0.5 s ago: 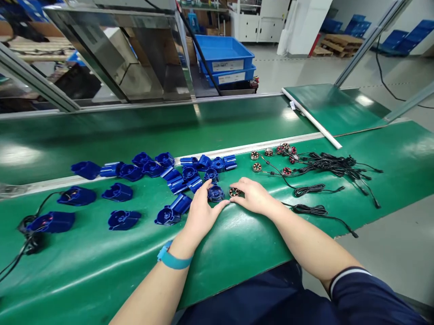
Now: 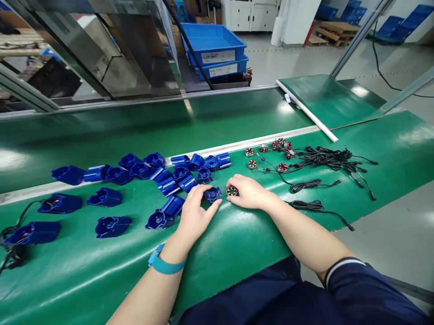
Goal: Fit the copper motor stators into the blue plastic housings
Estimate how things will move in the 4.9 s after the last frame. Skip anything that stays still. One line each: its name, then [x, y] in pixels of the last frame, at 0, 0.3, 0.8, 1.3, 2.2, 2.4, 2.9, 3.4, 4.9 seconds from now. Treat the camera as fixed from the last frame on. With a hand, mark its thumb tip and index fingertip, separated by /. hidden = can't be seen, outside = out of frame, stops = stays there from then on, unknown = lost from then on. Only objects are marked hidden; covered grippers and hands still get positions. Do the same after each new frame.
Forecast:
blue plastic housing: [212, 195] [214, 194] [212, 193] [216, 197] [221, 201] [224, 190] [220, 201] stops
copper stator with black cable: [232, 190] [232, 187] [232, 187] [221, 194] [225, 200] [228, 191] [224, 198] [219, 200] [221, 201]
left hand: [218, 199]/[212, 186] [218, 201]/[213, 181] [222, 198]/[213, 181] [220, 202]/[217, 186] [233, 223]/[218, 184] [230, 218]/[210, 181] [227, 210]/[221, 185] [223, 206]/[217, 192] [227, 207]/[222, 196]
right hand: [228, 198]/[226, 189] [228, 195]/[226, 186] [226, 195]/[225, 183] [220, 202]/[217, 189] [221, 208]/[220, 199] [223, 201]/[223, 191] [227, 200]/[225, 186] [229, 197]/[233, 202] [221, 200]/[234, 205]

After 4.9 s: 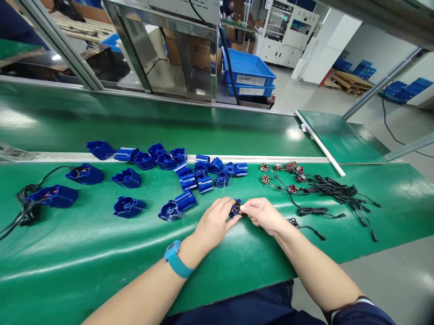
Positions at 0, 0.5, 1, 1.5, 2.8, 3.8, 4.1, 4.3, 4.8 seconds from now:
blue plastic housing: [235, 209] [235, 209] [238, 214] [243, 223] [238, 244] stops
copper stator with black cable: [235, 208] [236, 208] [239, 212] [243, 222] [238, 243] stops
blue plastic housing: [222, 180] [222, 180] [222, 180] [222, 180] [222, 180] [232, 194] [228, 194] [230, 198] [233, 199]
copper stator with black cable: [264, 167] [264, 167] [264, 167] [264, 167] [266, 169] [244, 195] [246, 191] [241, 195] [236, 198]
left hand: [239, 215]/[238, 203] [239, 215]/[239, 204] [244, 222]/[243, 208] [248, 231]/[249, 219] [245, 265]/[241, 224] [234, 203]/[230, 183] [230, 199]/[228, 185] [233, 203]/[233, 190] [234, 207]/[235, 192]
right hand: [239, 206]/[247, 214] [236, 210]/[246, 216] [239, 210]/[241, 209] [245, 217]/[244, 220] [264, 173]/[268, 169] [242, 201]/[244, 195] [241, 198]/[244, 190] [236, 202]/[240, 191] [233, 207]/[236, 195]

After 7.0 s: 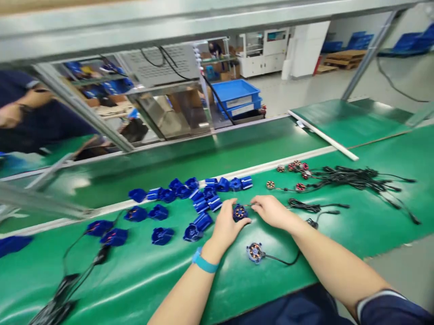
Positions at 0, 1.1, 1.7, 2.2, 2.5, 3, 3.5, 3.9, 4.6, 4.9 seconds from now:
blue plastic housing: [239, 213] [244, 212] stops
copper stator with black cable: [239, 212] [245, 210] [246, 209] [247, 211] [247, 210] [247, 211] [249, 210] [248, 210] [248, 209] [248, 213]
left hand: [249, 219]/[238, 200] [248, 216]/[246, 206] [248, 216]/[246, 206] [249, 215]/[248, 207] [248, 215]/[247, 208] [248, 216]/[247, 208] [250, 216]/[249, 209] [249, 216]/[249, 207] [248, 218]/[247, 205] [248, 219]/[249, 209]
right hand: [254, 206]/[250, 205] [245, 203]/[252, 214] [243, 207]/[250, 217] [245, 208]/[251, 215] [245, 208]/[251, 215] [245, 211]/[253, 217] [251, 207]/[249, 208] [249, 210]/[249, 206] [244, 226]/[246, 207] [240, 228]/[248, 214]

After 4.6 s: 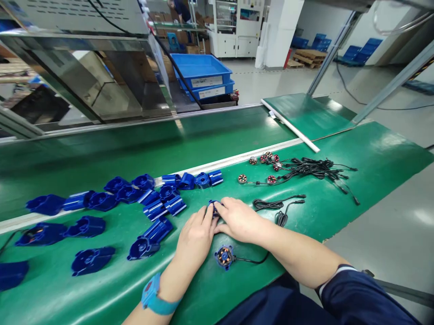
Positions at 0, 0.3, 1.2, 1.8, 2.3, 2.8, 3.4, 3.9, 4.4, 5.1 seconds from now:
blue plastic housing: [214, 209] [214, 213] [215, 257] stops
copper stator with black cable: [215, 209] [214, 214] [215, 256] stops
blue plastic housing: [215, 178] [215, 178] [222, 181] [206, 212] [208, 215] [212, 211] [213, 215] [211, 213] [193, 208] [207, 214]
copper stator with black cable: [242, 179] [242, 179] [245, 184] [217, 205] [210, 213] [215, 209] [216, 214] [215, 211] [194, 207] [207, 212]
left hand: [214, 220]/[213, 206] [214, 222]/[216, 210] [224, 187]/[222, 177] [211, 217]/[208, 202] [212, 221]/[212, 204] [215, 220]/[210, 200] [222, 228]/[210, 195] [223, 227]/[206, 195] [205, 209]/[195, 200] [212, 218]/[209, 205]
right hand: [210, 231]/[213, 207] [205, 234]/[215, 215] [245, 186]/[246, 184] [217, 213]/[213, 201] [215, 217]/[206, 209] [214, 217]/[211, 206] [212, 219]/[213, 212] [211, 218]/[207, 208] [248, 203]/[245, 200] [221, 202]/[216, 199]

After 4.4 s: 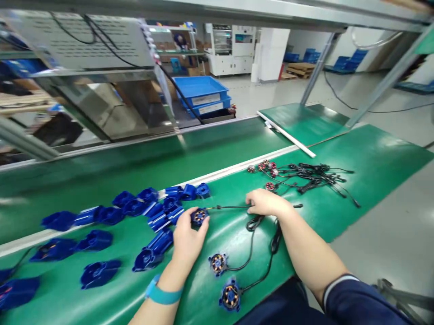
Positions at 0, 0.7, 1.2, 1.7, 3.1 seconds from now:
blue plastic housing: [198, 218] [211, 223] [214, 221] stops
copper stator with black cable: [199, 217] [211, 221] [214, 220] stops
left hand: [209, 218]/[199, 210] [215, 227]/[212, 215] [219, 226]/[215, 216] stops
right hand: [250, 211]/[247, 208] [223, 210]/[219, 208] [218, 217]/[225, 228] [216, 214]/[226, 224] [217, 219]/[219, 216]

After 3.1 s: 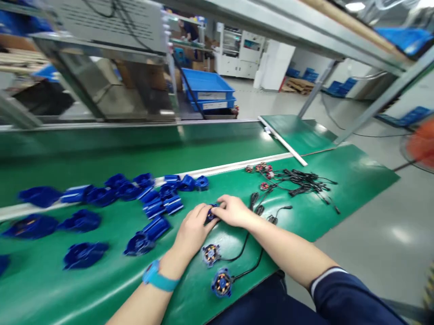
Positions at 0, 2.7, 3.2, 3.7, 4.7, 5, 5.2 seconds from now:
blue plastic housing: [212, 214] [206, 243] stops
copper stator with black cable: [212, 213] [206, 243] stops
blue plastic housing: [139, 245] hidden [150, 233] [154, 243] [198, 208] [193, 208] [193, 207]
copper stator with black cable: hidden hidden hidden [359, 134] [215, 202] [219, 208] [220, 209]
right hand: [213, 211]/[214, 209] [268, 174]/[265, 173] [251, 169]/[254, 166] [374, 131]/[359, 131] [217, 207]/[219, 201] [221, 206]/[220, 209] [221, 207]/[220, 209]

